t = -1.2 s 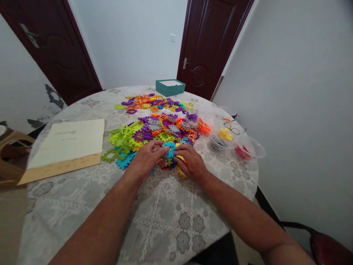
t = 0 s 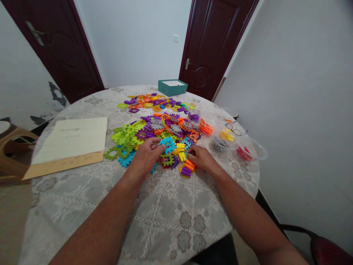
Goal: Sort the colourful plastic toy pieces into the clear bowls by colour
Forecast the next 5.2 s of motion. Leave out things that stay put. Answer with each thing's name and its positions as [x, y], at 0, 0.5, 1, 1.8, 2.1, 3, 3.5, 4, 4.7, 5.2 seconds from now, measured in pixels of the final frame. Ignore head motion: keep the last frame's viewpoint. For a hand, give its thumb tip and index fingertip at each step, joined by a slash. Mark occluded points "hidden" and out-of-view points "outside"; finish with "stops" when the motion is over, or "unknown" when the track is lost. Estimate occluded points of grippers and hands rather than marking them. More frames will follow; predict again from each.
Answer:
light blue square grid piece: [168, 145] [168, 145] [174, 149] [183, 145] [210, 117] [209, 120] stops
light blue square grid piece: [188, 144] [189, 147] [177, 148] [185, 144] [211, 115] [209, 120] hidden hidden hidden hidden
light blue square grid piece: hidden hidden hidden hidden [187, 141] [187, 141] [187, 141] [189, 148] [198, 132] [223, 102]
left hand: [168, 146]/[164, 142] [167, 145]/[164, 142] [173, 148]/[170, 146] [175, 151]/[172, 145] [166, 144]/[164, 143] stops
right hand: [190, 155]/[190, 155] [194, 146]/[193, 143] [183, 156]/[180, 155] [186, 150]/[186, 147] [213, 118]/[213, 117] [217, 109]/[215, 108] [193, 147]/[185, 138] [192, 155]/[186, 145] [200, 135]/[199, 138] [223, 114]/[223, 102]

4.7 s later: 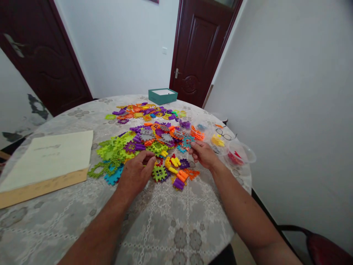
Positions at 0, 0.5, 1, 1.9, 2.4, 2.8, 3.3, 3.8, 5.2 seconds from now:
light blue square grid piece: [188, 142] [210, 111] [200, 126] hidden hidden hidden hidden hidden hidden
purple square grid piece: [184, 163] [184, 163] [184, 163] [183, 153] [159, 159] [154, 159] [154, 159] [160, 158] [166, 159]
purple square grid piece: hidden hidden hidden hidden hidden [163, 176] [173, 157] [174, 156] [168, 158]
left hand: [155, 158]/[156, 158] [155, 158]/[155, 157] [154, 158]/[154, 157] [154, 158]/[154, 157] [154, 160]/[156, 159] [148, 156]/[149, 157] [150, 157]/[151, 158] [154, 158]/[155, 157] [163, 161]/[159, 159]
right hand: [191, 144]/[191, 147] [212, 121]/[211, 110] unknown

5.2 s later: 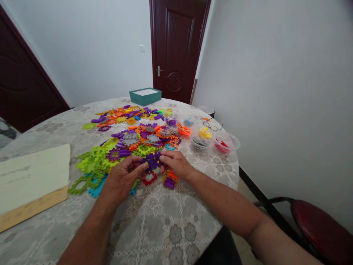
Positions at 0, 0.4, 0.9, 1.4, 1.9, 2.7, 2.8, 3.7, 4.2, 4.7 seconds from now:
purple square grid piece: [153, 160] [152, 163] [153, 166] [161, 156] [168, 127] [170, 122] stops
purple square grid piece: [154, 160] [153, 163] [153, 166] [160, 157] [167, 127] [166, 123] [166, 123] hidden hidden hidden
left hand: [148, 164]/[145, 163] [150, 165]/[150, 163] [151, 167]/[154, 163] [141, 162]/[142, 162] [139, 163]/[141, 163] [136, 163]/[140, 163] [136, 163]/[140, 162] [140, 163]/[142, 163] stops
right hand: [159, 158]/[155, 160] [157, 160]/[153, 163] [157, 165]/[156, 163] [164, 155]/[164, 154] [171, 129]/[168, 128] [173, 130]/[169, 130] [175, 141]/[170, 142] [164, 162]/[158, 156] [167, 162]/[163, 160] [170, 161]/[169, 160]

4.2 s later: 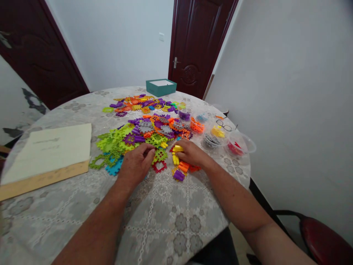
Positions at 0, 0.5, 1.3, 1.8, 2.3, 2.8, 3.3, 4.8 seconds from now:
bunch of yellow tube pieces: [178, 149] [181, 149] [220, 121] [217, 131] stops
orange double tube piece: [183, 167] [183, 167] [183, 167] [183, 167] [183, 167] [183, 167] [183, 167] [182, 150]
orange triangle piece: [193, 169] [193, 169] [193, 169] [193, 169] [193, 165] [191, 157] hidden hidden
right hand: [178, 154]/[174, 151] [181, 153]/[180, 152] [222, 126]/[221, 121] [219, 125]/[215, 123] [195, 169]/[190, 159] [196, 156]/[191, 155] [180, 160]/[178, 154] [182, 150]/[180, 148]

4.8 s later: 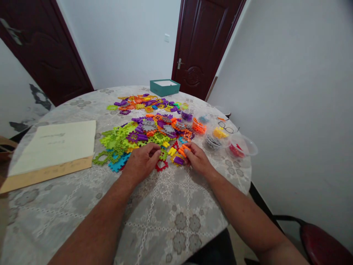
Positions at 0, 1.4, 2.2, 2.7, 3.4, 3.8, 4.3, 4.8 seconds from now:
yellow double tube piece: [172, 152] [172, 152] [204, 127] [221, 132] hidden hidden hidden hidden
purple double tube piece: [179, 160] [179, 160] [179, 160] [179, 160] [183, 161] [176, 161] [183, 150] [190, 109]
yellow square window piece: [176, 160] [176, 160] [176, 160] [176, 160] [179, 160] [170, 160] [167, 157] [158, 149]
left hand: [161, 152]/[161, 152] [156, 150]/[157, 149] [157, 150]/[157, 150] [156, 149]/[156, 149] [158, 151]/[159, 150] [169, 163]/[173, 156] [165, 156]/[163, 158] [157, 149]/[157, 149]
right hand: [184, 150]/[182, 148] [183, 143]/[175, 142] [203, 130]/[201, 128] [228, 122]/[227, 118] [180, 166]/[177, 159] [175, 166]/[172, 160] [182, 148]/[182, 155] [194, 108]/[193, 104]

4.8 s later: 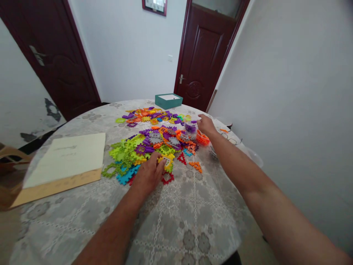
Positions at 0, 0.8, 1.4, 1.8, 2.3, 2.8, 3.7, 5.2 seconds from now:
purple double tube piece: [195, 122] [190, 128] hidden hidden hidden hidden hidden hidden
yellow square window piece: [165, 161] [164, 158] [163, 156] [167, 157] [186, 153] [226, 143] stops
orange triangle piece: [196, 166] [196, 166] [196, 166] [196, 166] [196, 166] [196, 166] [194, 164] [193, 153]
red triangle piece: [181, 158] [181, 158] [181, 158] [181, 158] [181, 158] [181, 158] [181, 158] [188, 160]
left hand: [165, 161]/[164, 161] [162, 159]/[164, 158] [161, 158]/[162, 155] [166, 159]/[166, 159] [170, 161]/[171, 158] [158, 153]/[159, 154] stops
right hand: [198, 121]/[197, 117] [183, 163]/[184, 158] [183, 160]/[183, 160] [190, 154]/[186, 153] [189, 154]/[188, 153] [233, 134]/[232, 132] [198, 163]/[195, 161] [191, 164]/[191, 163]

